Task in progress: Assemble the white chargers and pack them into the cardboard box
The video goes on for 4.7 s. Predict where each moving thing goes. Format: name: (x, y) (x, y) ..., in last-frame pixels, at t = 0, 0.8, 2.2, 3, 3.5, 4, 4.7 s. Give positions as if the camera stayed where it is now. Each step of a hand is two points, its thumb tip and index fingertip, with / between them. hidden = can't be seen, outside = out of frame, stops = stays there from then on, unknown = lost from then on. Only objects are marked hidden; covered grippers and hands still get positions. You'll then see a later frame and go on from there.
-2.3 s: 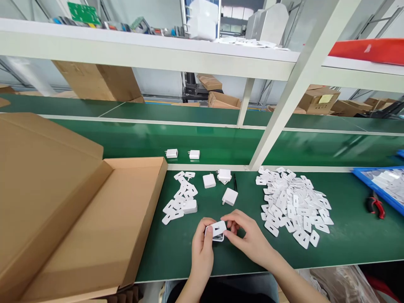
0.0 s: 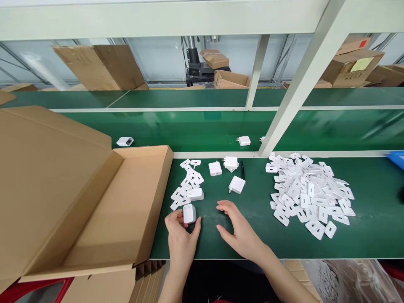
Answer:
white charger: (189, 214) (196, 196) stops
white charger: (237, 184) (239, 184) (223, 209) (224, 224) (230, 235) (230, 236) (228, 230)
black tweezers: (243, 170) (243, 170) (243, 170) (248, 169) (287, 228) (281, 233) (289, 209)
white slotted cover plate: hidden (261, 208) (252, 214) (253, 210) stops
left hand: (199, 217)/(183, 210) (242, 191)/(237, 179) (233, 214)/(218, 201) (235, 224)/(228, 215) (233, 234)/(238, 219) (232, 236)/(238, 221) (231, 230)/(234, 217)
right hand: (221, 225)/(216, 210) (263, 218)/(258, 213) (253, 217)/(251, 212) (248, 173)/(247, 173) (276, 226)/(273, 225) (265, 232)/(262, 228) (274, 203)/(268, 200)

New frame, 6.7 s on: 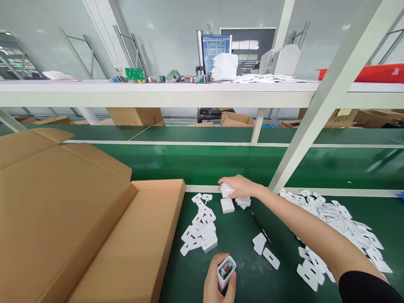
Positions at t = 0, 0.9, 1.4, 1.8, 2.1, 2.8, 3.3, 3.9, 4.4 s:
white charger: hidden (234, 275) (242, 286) (243, 281) (245, 287) (243, 280) (237, 278) (216, 266) (206, 259)
white charger: (227, 188) (226, 197) stops
white charger: (227, 194) (227, 203) stops
white slotted cover plate: (271, 258) (275, 263) (246, 292) (248, 300) outside (247, 301) (242, 294) hidden hidden
right hand: (230, 195)/(220, 184) (274, 262)/(274, 260) (246, 298)/(238, 281) (244, 295)/(238, 267) outside/(241, 272) (251, 291)/(241, 267) (238, 293)/(234, 269) (218, 261)/(205, 222) (212, 269)/(209, 229)

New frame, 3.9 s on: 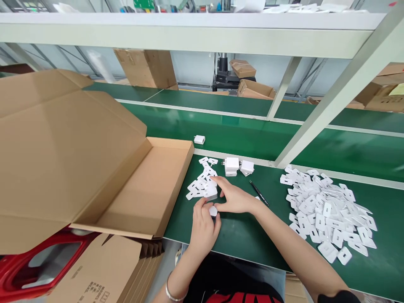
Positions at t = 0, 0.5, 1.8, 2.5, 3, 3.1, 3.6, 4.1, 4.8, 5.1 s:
white charger: (211, 190) (211, 192) (100, 200) (103, 204) (109, 208) stops
white charger: (211, 197) (213, 197) (107, 196) (108, 199) (115, 201) stops
white charger: (213, 211) (207, 206) (102, 215) (91, 218) (100, 220) stops
white charger: (232, 162) (232, 162) (232, 162) (232, 162) (230, 164) (231, 164) (230, 206) (230, 211) (230, 219) (231, 216)
white charger: (231, 168) (231, 168) (231, 168) (231, 168) (229, 171) (230, 171) (232, 181) (235, 199) stops
white slotted cover plate: (255, 201) (255, 201) (255, 201) (255, 201) (255, 201) (255, 201) (255, 201) (256, 200) (231, 224) (232, 225)
left hand: (216, 213)/(214, 205) (210, 211)/(199, 194) (102, 217)/(91, 214) (103, 217)/(87, 217) (146, 253)/(116, 260) (161, 244)/(146, 248) (224, 218)/(238, 200) (229, 215)/(234, 202) (225, 221)/(236, 213) (223, 224)/(235, 209)
right hand: (216, 208)/(209, 178) (210, 213)/(211, 185) (92, 219)/(106, 201) (90, 226)/(114, 193) (235, 172)/(228, 158) (234, 173)/(228, 164) (235, 219)/(231, 193) (256, 203)/(254, 198) (235, 214)/(228, 201) (236, 216)/(232, 204)

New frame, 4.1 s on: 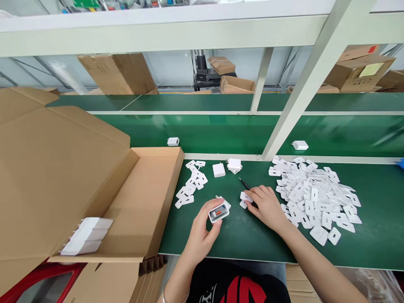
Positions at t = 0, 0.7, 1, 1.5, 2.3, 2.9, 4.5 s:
white charger: (218, 213) (218, 222) (220, 219) (219, 218) (202, 205) (200, 210) (200, 210)
white charger: (225, 203) (225, 203) (225, 203) (225, 203) (225, 203) (225, 214) (211, 215)
white slotted cover plate: (246, 196) (219, 227) (221, 227) (220, 225) hidden hidden hidden
white slotted cover plate: (244, 204) (244, 204) (244, 204) (244, 204) (248, 204) (249, 212) (216, 225)
left hand: (218, 217)/(222, 203) (213, 225)/(224, 214) (212, 229)/(223, 210) (215, 222)/(226, 212) (222, 214)/(213, 201) (221, 212)/(229, 205) (206, 222)/(218, 215)
right hand: (247, 199)/(244, 194) (222, 216)/(215, 203) (223, 218)/(221, 205) (222, 218)/(219, 210) (251, 207)/(247, 201) (252, 214)/(245, 205) (288, 178)/(283, 163)

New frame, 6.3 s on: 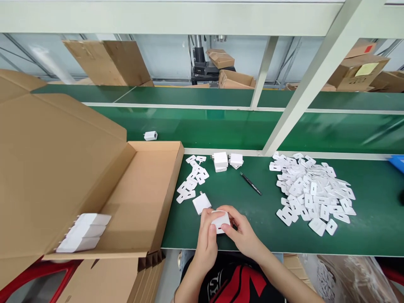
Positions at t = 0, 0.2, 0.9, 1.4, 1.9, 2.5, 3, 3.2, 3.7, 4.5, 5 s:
white charger: (220, 221) (220, 223) (200, 202) (203, 202) stops
white charger: (220, 158) (220, 158) (220, 158) (220, 158) (224, 162) (244, 201) (244, 209) (246, 210) (244, 212) (250, 215) (247, 217)
white charger: (221, 165) (221, 165) (221, 165) (221, 165) (224, 168) (250, 197) stops
white slotted cover plate: hidden hidden (279, 214) (275, 220) (273, 220) (268, 203) (249, 212) (247, 212) (245, 216) (250, 221) (248, 223)
left hand: (212, 224)/(224, 215) (215, 225)/(224, 219) (200, 209)/(196, 196) (220, 174)/(213, 158) (221, 171)/(226, 160) (246, 206)/(251, 189) (237, 216)/(254, 198) (245, 225)/(255, 199) (241, 209)/(248, 201) (243, 217)/(253, 207) (248, 223)/(251, 208)
right hand: (220, 224)/(216, 214) (222, 227)/(217, 209) (269, 204)/(270, 197) (283, 216)/(273, 207) (279, 226)/(271, 212) (268, 210)/(270, 198) (249, 220)/(253, 204) (247, 220)/(249, 205) (250, 203)/(237, 203) (255, 212)/(246, 205) (256, 213)/(244, 207)

